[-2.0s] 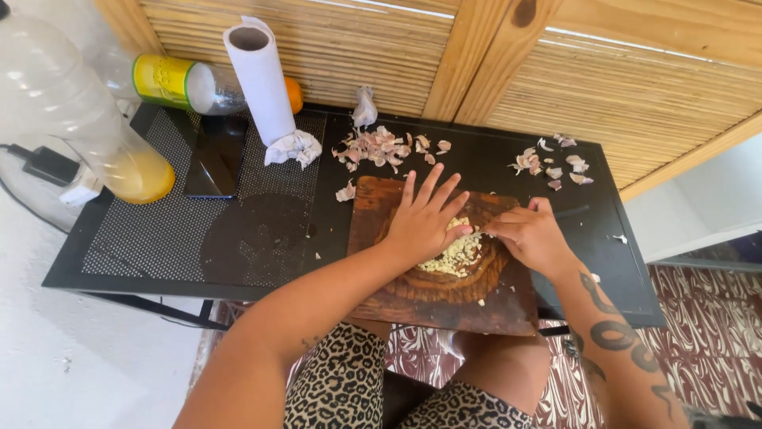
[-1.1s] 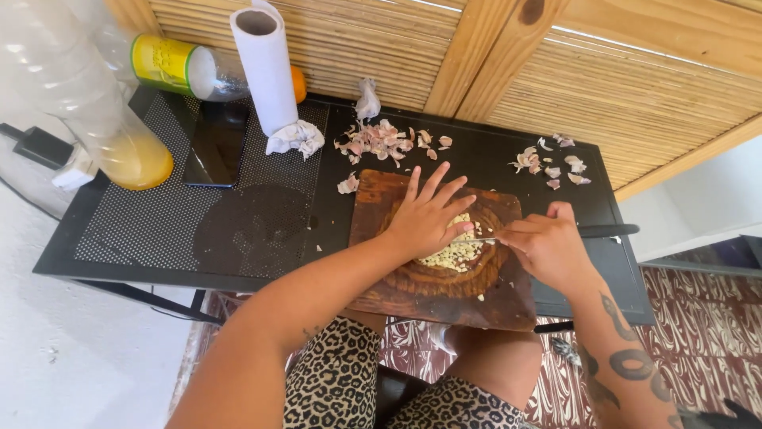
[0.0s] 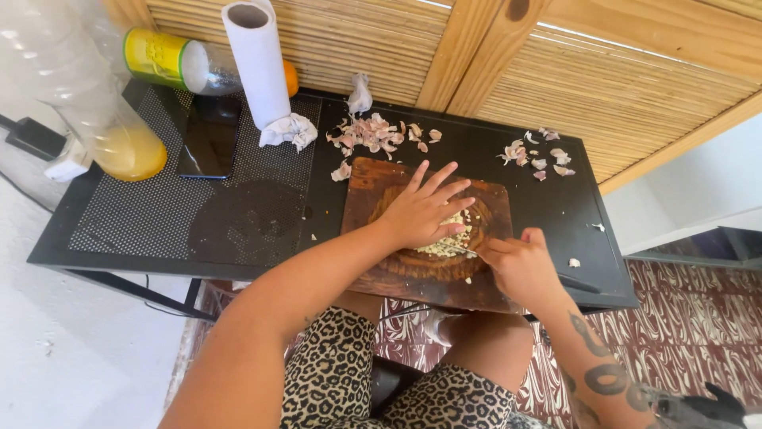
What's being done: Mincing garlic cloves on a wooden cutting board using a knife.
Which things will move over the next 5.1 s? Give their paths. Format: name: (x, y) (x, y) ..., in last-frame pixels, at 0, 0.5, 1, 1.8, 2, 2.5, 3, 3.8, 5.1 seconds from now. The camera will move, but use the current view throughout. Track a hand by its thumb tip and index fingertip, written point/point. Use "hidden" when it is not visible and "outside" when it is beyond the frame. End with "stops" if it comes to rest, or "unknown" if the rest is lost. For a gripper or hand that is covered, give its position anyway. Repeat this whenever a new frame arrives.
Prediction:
black-handled kitchen knife: (486, 257) (489, 257) (501, 254) (460, 283) (466, 282) (464, 292) (489, 281) (471, 303) (441, 285)
left hand: (466, 230)/(474, 201) (464, 230)/(474, 201) (472, 222)/(488, 184) (456, 344)/(487, 285) (461, 328)/(490, 273) (461, 275)/(482, 224) (451, 230)/(449, 173) (429, 327)/(485, 277) (394, 182)/(466, 203)
right hand: (493, 256)/(487, 261) (490, 254)/(485, 255) (502, 255)/(491, 251) (470, 265)/(464, 247) (480, 267)/(494, 271) (476, 287)/(493, 291) (492, 289)/(503, 296) (455, 301)/(466, 316) (444, 301)/(452, 279)

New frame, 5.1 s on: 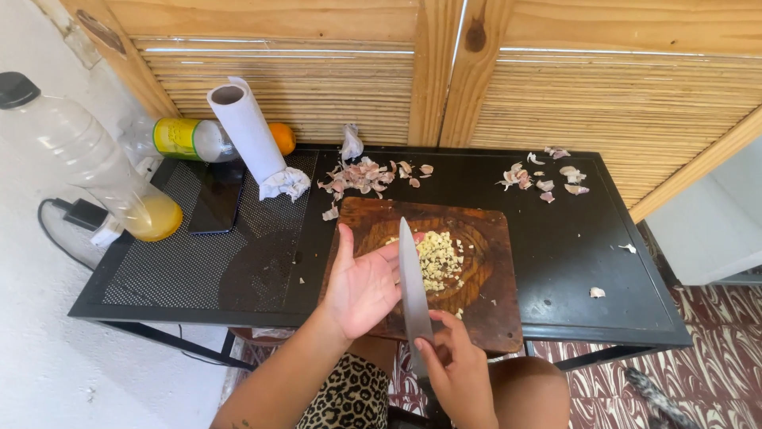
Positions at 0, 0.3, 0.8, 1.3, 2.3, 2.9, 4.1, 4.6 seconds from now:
black-handled kitchen knife: (417, 324) (432, 325) (486, 334) (503, 299) (490, 295) (483, 223) (464, 233) (515, 271)
left hand: (341, 222)/(423, 236) (324, 228)/(403, 237) (319, 276)/(391, 255) (286, 283)/(351, 257) (173, 279)/(214, 229) (323, 196)/(349, 166) (329, 190)/(356, 169) (328, 190)/(358, 171)
right hand: (419, 342)/(429, 317) (432, 333)/(442, 308) (506, 343)/(484, 331) (546, 309)/(504, 296) (514, 290)/(480, 294) (496, 228)/(473, 226) (470, 233)/(453, 235) (523, 281)/(509, 268)

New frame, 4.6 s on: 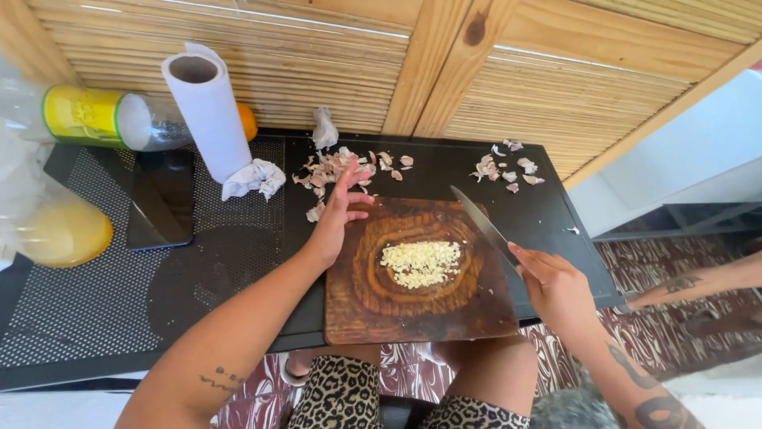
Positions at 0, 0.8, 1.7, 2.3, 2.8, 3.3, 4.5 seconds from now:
black-handled kitchen knife: (518, 260) (500, 315) (524, 266) (401, 338) (415, 337) (499, 289) (478, 317)
right hand: (525, 268)/(513, 257) (501, 315)/(491, 291) (532, 285)/(519, 263) (407, 343)/(399, 299) (419, 331)/(420, 293) (526, 290)/(489, 278) (483, 321)/(475, 287)

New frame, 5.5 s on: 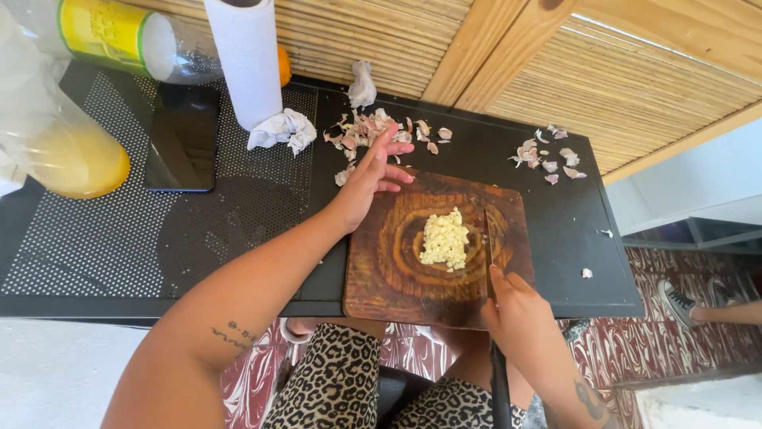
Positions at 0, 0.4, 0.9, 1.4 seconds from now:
black-handled kitchen knife: (492, 304) (500, 292) (506, 215) (524, 270)
right hand: (497, 302)/(495, 265) (506, 296)/(505, 255) (528, 226)/(505, 216) (532, 288)/(522, 252)

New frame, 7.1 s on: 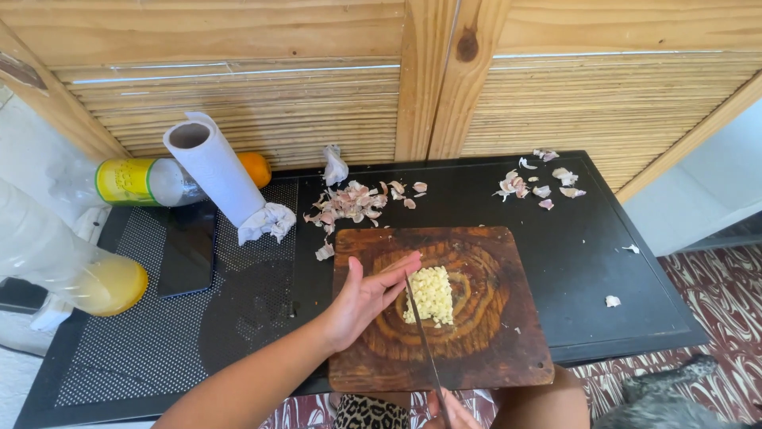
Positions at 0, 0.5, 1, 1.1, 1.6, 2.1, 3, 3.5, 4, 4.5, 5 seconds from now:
black-handled kitchen knife: hidden hidden (449, 364) (459, 357) (575, 327) (516, 309) (517, 301) (502, 305) (500, 311) (508, 310) (499, 314)
left hand: (349, 257)/(420, 265) (337, 252)/(409, 238) (330, 246)/(400, 238) (324, 247)/(394, 233) (393, 328)/(416, 250) (424, 355)/(417, 275) (426, 352)/(410, 269) (421, 355)/(408, 275) (423, 361)/(407, 274) (420, 364)/(401, 275) (419, 372)/(401, 283)

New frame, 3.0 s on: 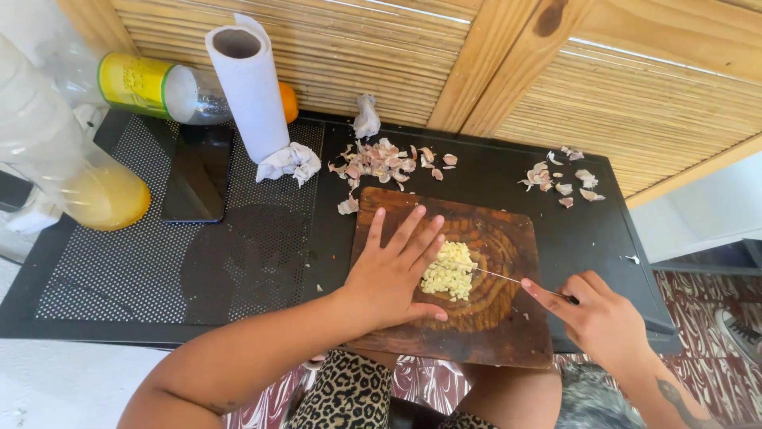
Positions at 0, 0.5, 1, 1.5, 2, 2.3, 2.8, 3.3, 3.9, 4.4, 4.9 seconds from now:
black-handled kitchen knife: (533, 287) (512, 288) (513, 293) (522, 294) (510, 296) (518, 305) (514, 304) (504, 289) (502, 294) (511, 284) (514, 283)
left hand: (445, 321)/(442, 238) (440, 323)/(435, 243) (442, 329)/(436, 242) (441, 331)/(432, 242) (436, 338)/(427, 249) (438, 346)/(429, 248) (434, 343)/(421, 253) (435, 327)/(418, 241) (435, 331)/(421, 238) (446, 320)/(432, 229) (443, 321)/(423, 238)
right hand: (576, 295)/(524, 284) (547, 304)/(510, 286) (550, 305)/(512, 290) (569, 306)/(517, 290) (551, 309)/(506, 292) (556, 316)/(514, 301) (550, 315)/(505, 297) (534, 298)/(500, 286) (539, 303)/(501, 288) (548, 296)/(513, 280) (559, 295)/(507, 279)

